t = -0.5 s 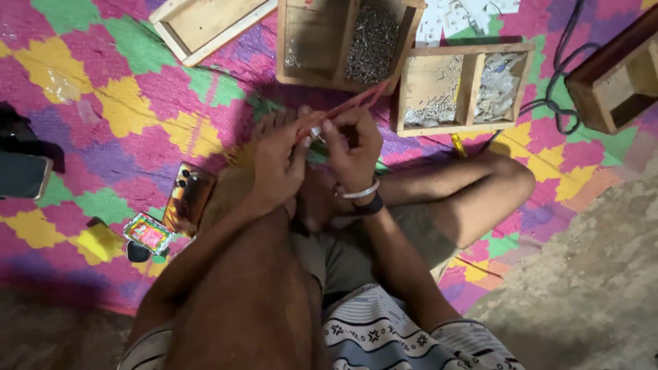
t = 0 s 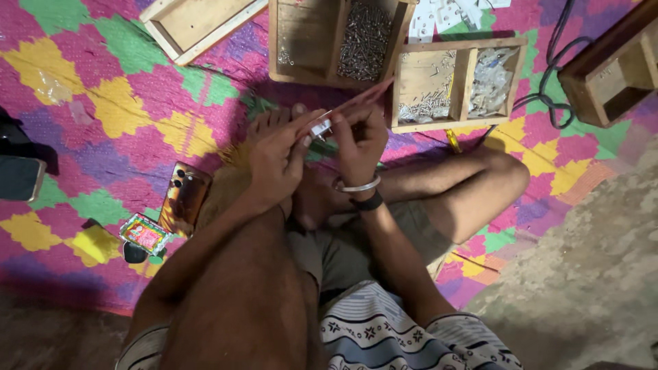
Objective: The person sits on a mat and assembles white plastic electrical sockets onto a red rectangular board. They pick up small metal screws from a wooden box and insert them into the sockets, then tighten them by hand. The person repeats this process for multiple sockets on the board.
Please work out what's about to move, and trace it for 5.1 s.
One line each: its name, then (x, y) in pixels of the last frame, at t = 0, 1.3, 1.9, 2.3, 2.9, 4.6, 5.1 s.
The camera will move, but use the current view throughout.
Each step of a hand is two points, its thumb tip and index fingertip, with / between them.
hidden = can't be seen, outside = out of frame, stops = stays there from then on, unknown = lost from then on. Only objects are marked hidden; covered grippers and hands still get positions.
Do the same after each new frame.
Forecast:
red rectangular socket board: (344, 107) (295, 113) (304, 116) (308, 115) (312, 115) (242, 105) (276, 88)
left hand: (309, 133)/(319, 110) (294, 147)/(259, 91) (298, 149)/(268, 92) (304, 151)/(272, 92) (305, 146)/(276, 93) (254, 134)/(203, 87) (278, 125)/(234, 67)
right hand: (335, 117)/(344, 122) (271, 209)/(253, 194) (278, 214)/(268, 205) (284, 215)/(277, 208) (288, 212)/(283, 205) unknown

